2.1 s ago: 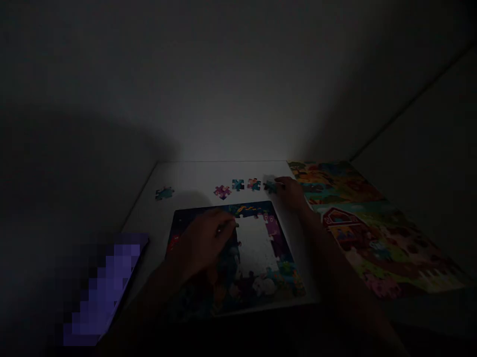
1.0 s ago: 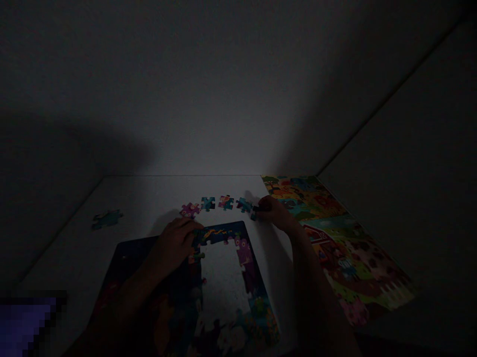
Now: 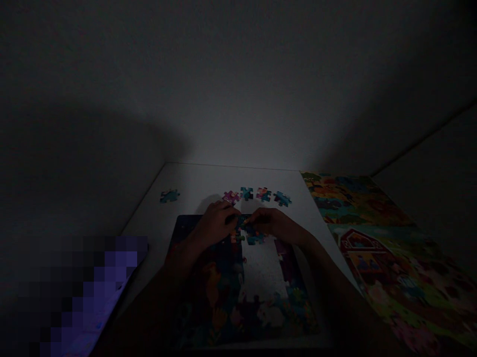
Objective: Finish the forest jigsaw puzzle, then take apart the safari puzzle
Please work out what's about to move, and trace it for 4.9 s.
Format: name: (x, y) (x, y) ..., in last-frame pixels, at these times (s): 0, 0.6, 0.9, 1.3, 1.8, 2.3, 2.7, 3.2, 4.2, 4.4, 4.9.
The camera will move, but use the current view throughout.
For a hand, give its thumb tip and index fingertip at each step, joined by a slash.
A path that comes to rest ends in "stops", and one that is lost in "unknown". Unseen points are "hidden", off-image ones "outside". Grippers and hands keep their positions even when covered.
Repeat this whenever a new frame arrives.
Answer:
dark teal jigsaw piece: (250, 229) (247, 237) stops
pink jigsaw piece: (231, 196) (231, 196) (231, 196) (231, 196) (231, 196) (231, 196) (231, 196) (231, 196) (235, 204) (237, 205) (229, 198)
left hand: (236, 219)/(241, 217) (236, 218)/(241, 217) (237, 219)/(241, 217) (240, 224)/(243, 218) (243, 228)/(245, 219) (243, 228)/(244, 219) (241, 228)/(245, 221) (234, 218)/(241, 218) (228, 210)/(233, 208) (228, 210)/(235, 207) (223, 209)/(233, 204)
right hand: (253, 230)/(250, 225) (250, 231)/(246, 230) (251, 231)/(244, 232) (249, 232)/(243, 233) (250, 224)/(248, 223) (249, 227)/(249, 221) (284, 197)/(282, 196) (291, 196)/(289, 193) (278, 199)/(279, 192) (282, 198)/(284, 192) (280, 201)/(280, 195)

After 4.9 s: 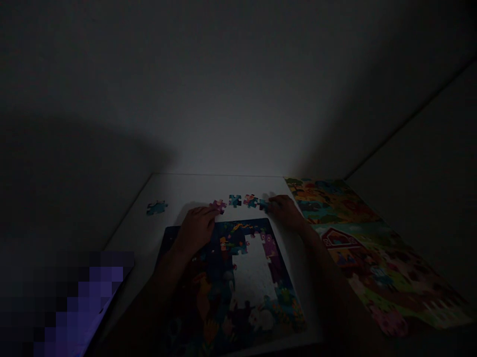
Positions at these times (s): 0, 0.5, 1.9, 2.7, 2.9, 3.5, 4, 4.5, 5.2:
teal and navy jigsaw piece: (236, 200) (236, 200) (238, 203) (240, 268) (239, 268) (239, 262) stops
left hand: (212, 218)/(222, 212) (225, 226)/(225, 214) (228, 233)/(233, 221) (231, 246)/(233, 222) (231, 245)/(233, 222) (231, 245)/(233, 222) (234, 246)/(233, 222) (233, 247)/(233, 223) (236, 256)/(238, 229)
right hand: (267, 206)/(267, 201) (269, 213)/(268, 202) (239, 205)/(246, 197) (242, 267)/(238, 263) (238, 268)/(233, 263) (237, 264)/(231, 262) (244, 271)/(234, 262) (241, 272)/(240, 272) (265, 206)/(268, 198)

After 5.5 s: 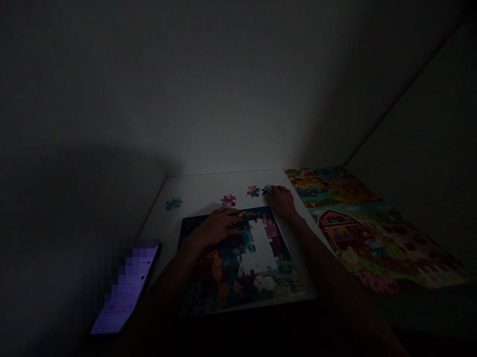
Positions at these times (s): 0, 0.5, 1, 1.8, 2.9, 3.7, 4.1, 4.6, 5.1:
teal and white jigsaw piece: (174, 203) (174, 203) (174, 203) (174, 203) (174, 204) (227, 218) (249, 257) stops
left hand: (238, 231)/(243, 222) (231, 252)/(236, 238) (203, 276)/(211, 256) (205, 273)/(212, 257) (204, 272)/(209, 251) (205, 271)/(212, 257) stops

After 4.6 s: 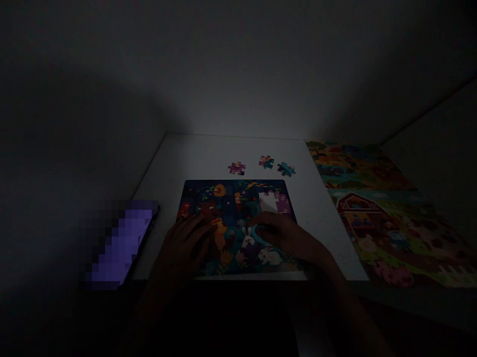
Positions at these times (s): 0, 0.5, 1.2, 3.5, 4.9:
left hand: (206, 238)/(214, 225) (207, 239)/(214, 225) (199, 245)/(209, 235) (131, 289)/(124, 274) unknown
right hand: (260, 230)/(248, 227) (256, 237)/(248, 227) (255, 236)/(247, 230) (286, 185)/(282, 183) (283, 187)/(279, 185)

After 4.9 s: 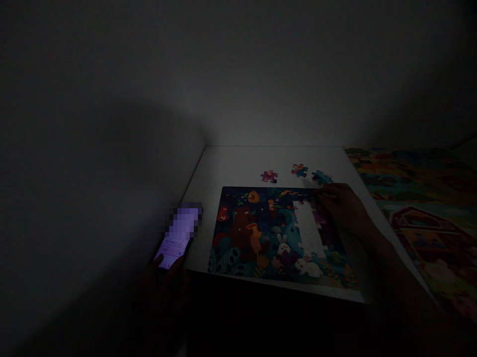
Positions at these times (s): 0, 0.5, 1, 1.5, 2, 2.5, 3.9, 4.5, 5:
pink jigsaw piece: (269, 176) (269, 176) (269, 176) (269, 176) (269, 176) (269, 176) (266, 173) (298, 179) (300, 203)
right hand: (319, 196)/(315, 193) (319, 195)/(315, 194) (319, 196)/(314, 194) (320, 188)/(315, 185) (331, 176)/(328, 171) (318, 183)/(323, 173) (263, 180)/(263, 171) (294, 177)/(294, 174) (297, 197)/(299, 192)

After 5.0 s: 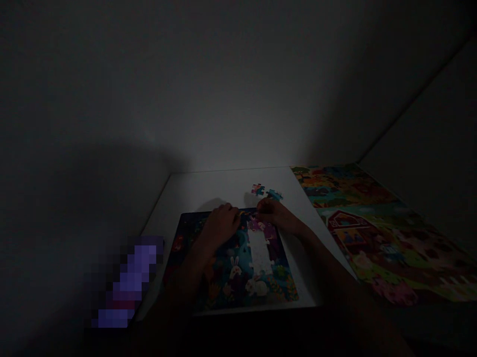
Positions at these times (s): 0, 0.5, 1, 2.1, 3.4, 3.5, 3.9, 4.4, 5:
turquoise jigsaw piece: (274, 195) (274, 195) (274, 195) (274, 195) (277, 196) (277, 195) (260, 213) (257, 215) (255, 220)
left hand: (238, 218)/(237, 217) (241, 215)/(243, 212) (247, 224)/(250, 222) (250, 232)/(253, 222) (251, 226)/(254, 223) (250, 225)/(253, 223) (247, 223)/(252, 221) (245, 220)/(252, 218) (248, 218)/(253, 218)
right hand: (255, 216)/(258, 211) (255, 221)/(258, 221) (257, 221)/(258, 222) (263, 220)/(258, 220) (274, 202)/(283, 195) (275, 200)/(285, 195) (263, 219)/(258, 208) (260, 220)/(254, 206) (256, 218)/(257, 211)

